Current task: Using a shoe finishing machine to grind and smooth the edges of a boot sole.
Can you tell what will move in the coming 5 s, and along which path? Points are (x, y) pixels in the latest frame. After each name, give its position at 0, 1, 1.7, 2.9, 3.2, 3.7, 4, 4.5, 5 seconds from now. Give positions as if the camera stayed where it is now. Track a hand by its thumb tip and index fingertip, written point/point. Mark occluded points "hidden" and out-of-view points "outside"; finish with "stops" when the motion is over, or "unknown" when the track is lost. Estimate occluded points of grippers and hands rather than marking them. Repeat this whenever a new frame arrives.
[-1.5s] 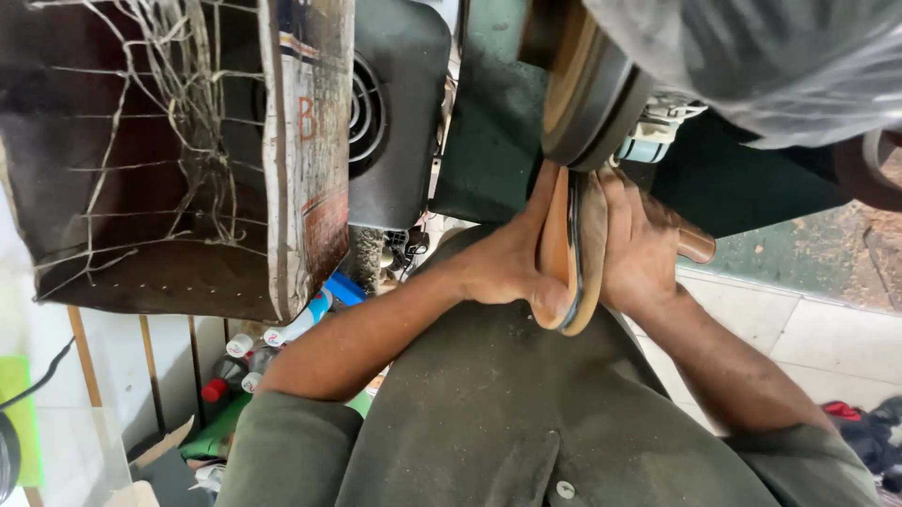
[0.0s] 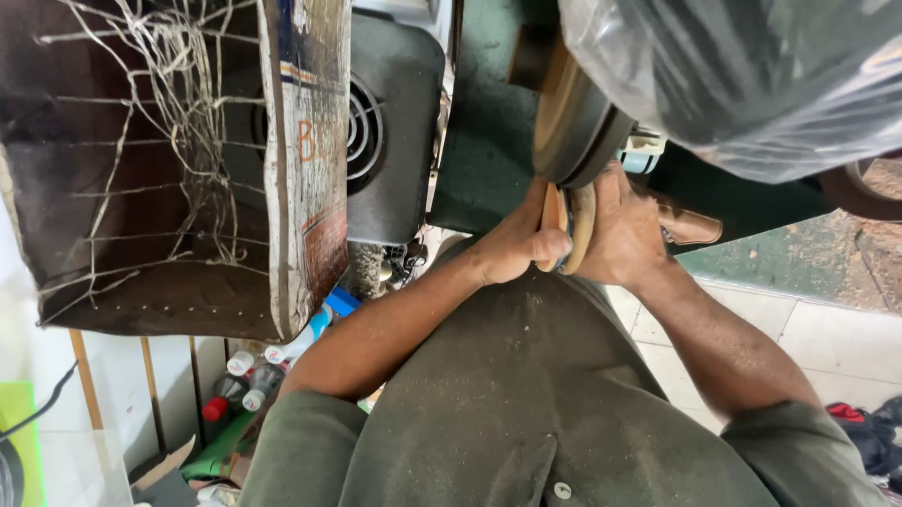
brown leather boot: (578, 218) (581, 222) (577, 230) (577, 219) (579, 227) (579, 221) (579, 226) (587, 233) (573, 249)
left hand: (585, 237)/(561, 161) (595, 250)/(550, 160) (596, 265)/(548, 162) (594, 257)/(540, 148) (601, 275)/(541, 149) (604, 265)/(541, 148) (605, 272)/(538, 149) (611, 303)/(561, 143) (596, 315)/(526, 191)
right hand: (551, 240)/(584, 163) (560, 229)/(581, 163) (549, 245)/(576, 177) (549, 238)/(576, 156) (552, 271)/(587, 172) (547, 242)/(581, 162) (551, 258)/(588, 166) (557, 250)/(619, 166) (545, 260)/(575, 192)

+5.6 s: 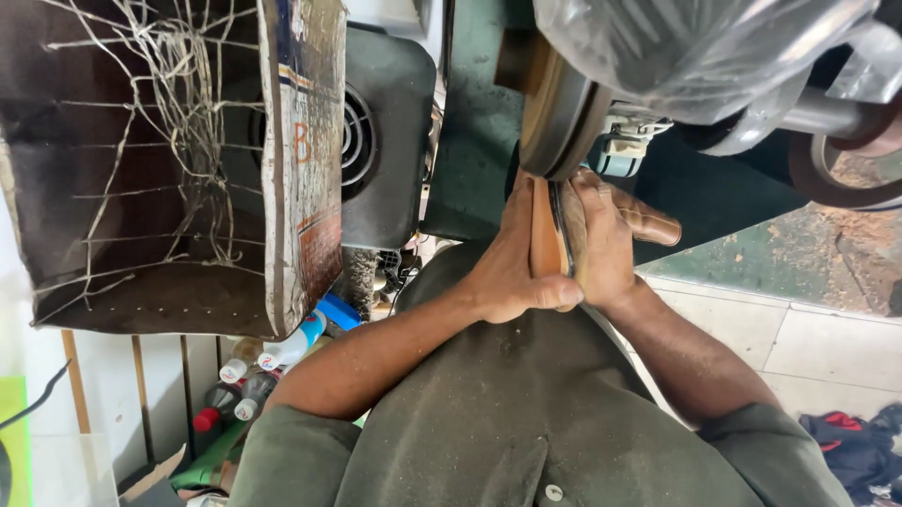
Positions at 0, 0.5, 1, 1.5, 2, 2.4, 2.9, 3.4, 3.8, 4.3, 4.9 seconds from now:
brown leather boot: (568, 225) (565, 209) (569, 237) (549, 247) (558, 237) (566, 229) (575, 226) (568, 233) (563, 225) stops
left hand: (590, 295)/(532, 158) (584, 223)/(526, 153) (584, 342)/(531, 178) (523, 325)/(509, 220) (558, 301)/(522, 186) (586, 275)/(526, 158) (606, 275)/(539, 151) (587, 296)/(517, 182) (589, 276)/(518, 167) (593, 271)/(520, 164) (592, 264)/(516, 161)
right hand: (551, 282)/(582, 177) (535, 227)/(561, 160) (553, 257)/(580, 187) (566, 287)/(608, 190) (571, 252)/(580, 173) (584, 217)/(586, 161) (591, 224)/(588, 167) (573, 265)/(582, 171) (575, 250)/(581, 172) (575, 252)/(580, 173) (582, 250)/(583, 174)

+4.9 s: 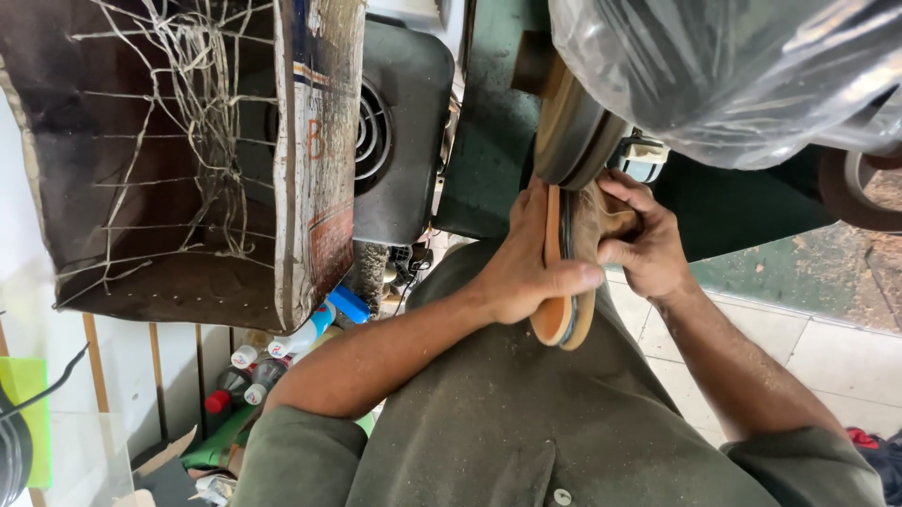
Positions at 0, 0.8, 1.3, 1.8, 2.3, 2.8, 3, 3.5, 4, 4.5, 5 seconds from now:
brown leather boot: (582, 232) (583, 242) (579, 223) (574, 215) (561, 259) (541, 254) (548, 258) (567, 263) (572, 254) stops
left hand: (604, 281)/(532, 167) (602, 293)/(529, 178) (609, 246)/(530, 143) (613, 216)/(540, 140) (543, 350)/(530, 212) (521, 325)/(507, 234) (535, 323)/(520, 229) (560, 326)/(540, 204) (570, 315)/(545, 182) (602, 321)/(555, 168) (588, 314)/(547, 175)
right hand: (596, 260)/(601, 181) (595, 274)/(603, 182) (595, 230)/(598, 184) (587, 208)/(590, 181) (569, 309)/(596, 226) (531, 285)/(555, 253) (532, 284)/(558, 250) (558, 268)/(583, 232) (557, 253)/(592, 205) (571, 252)/(605, 199) (569, 252)/(601, 203)

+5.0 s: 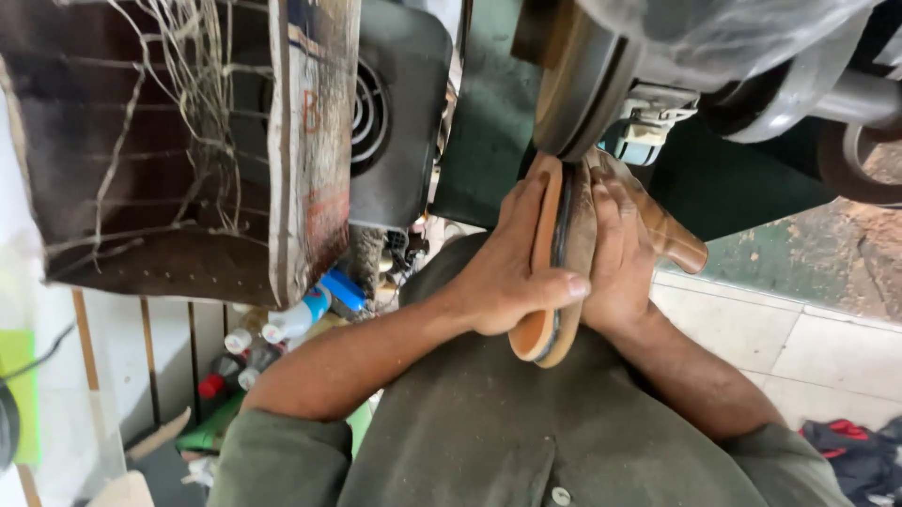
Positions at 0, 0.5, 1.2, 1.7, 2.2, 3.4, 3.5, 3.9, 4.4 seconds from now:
brown leather boot: (578, 237) (574, 223) (576, 201) (579, 196) (575, 189) stops
left hand: (590, 286)/(547, 154) (591, 248)/(546, 140) (599, 245)/(583, 181) (591, 234)/(565, 137) (586, 257)/(565, 138) (576, 239)/(566, 169) (579, 232)/(569, 160) (585, 228)/(573, 165) (584, 233)/(566, 168)
right hand: (569, 234)/(600, 183) (563, 210)/(588, 163) (543, 225)/(578, 141) (558, 220)/(593, 134) (547, 217)/(581, 147) (552, 215)/(583, 138) (545, 214)/(580, 124) (558, 220)/(592, 135) (556, 226)/(583, 148)

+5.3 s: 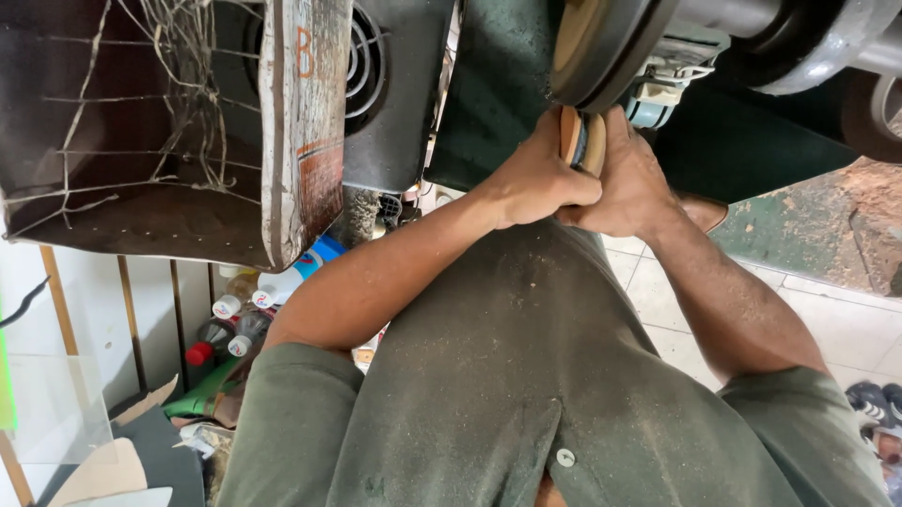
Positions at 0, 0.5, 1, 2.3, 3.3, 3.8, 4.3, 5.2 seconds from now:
brown leather boot: (591, 148) (586, 132) (597, 164) (581, 149) (586, 183) (580, 195) stops
left hand: (614, 196)/(591, 134) (610, 195)/(586, 140) (620, 216)/(596, 109) (591, 186)/(577, 104) (569, 215)/(563, 105) (569, 179)/(560, 107) (581, 201)/(565, 113) (571, 215)/(563, 118)
right hand: (560, 216)/(590, 126) (543, 212)/(576, 134) (557, 197)/(603, 118) (555, 205)/(573, 126) (545, 230)/(587, 153) (543, 215)/(573, 138) (545, 235)/(575, 154) (529, 237)/(563, 149)

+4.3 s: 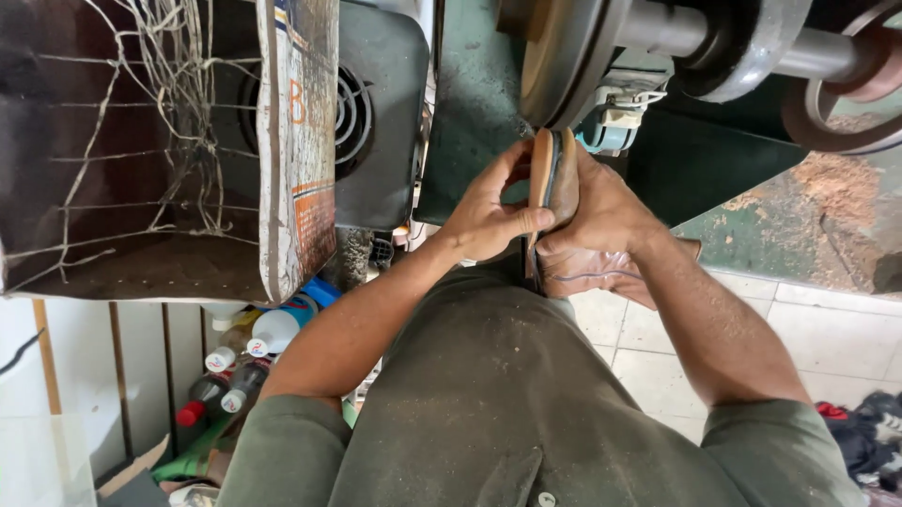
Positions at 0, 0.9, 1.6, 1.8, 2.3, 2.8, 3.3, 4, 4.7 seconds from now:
brown leather boot: (561, 214) (557, 214) (551, 216) (555, 220) (551, 217) (550, 221) (565, 239) (552, 227) (560, 212)
left hand: (560, 213)/(536, 137) (552, 226)/(534, 141) (551, 197)/(527, 135) (552, 220)/(533, 143) (551, 199)/(529, 137) (552, 177)/(526, 135) (563, 229)/(541, 157) (552, 195)/(528, 146) (551, 239)/(538, 145)
right hand: (531, 249)/(549, 173) (515, 252)/(538, 169) (520, 242)/(534, 173) (518, 253)/(537, 177) (508, 251)/(520, 175) (516, 237)/(518, 178) (531, 273)/(543, 203) (521, 251)/(530, 188) (517, 266)/(538, 180)

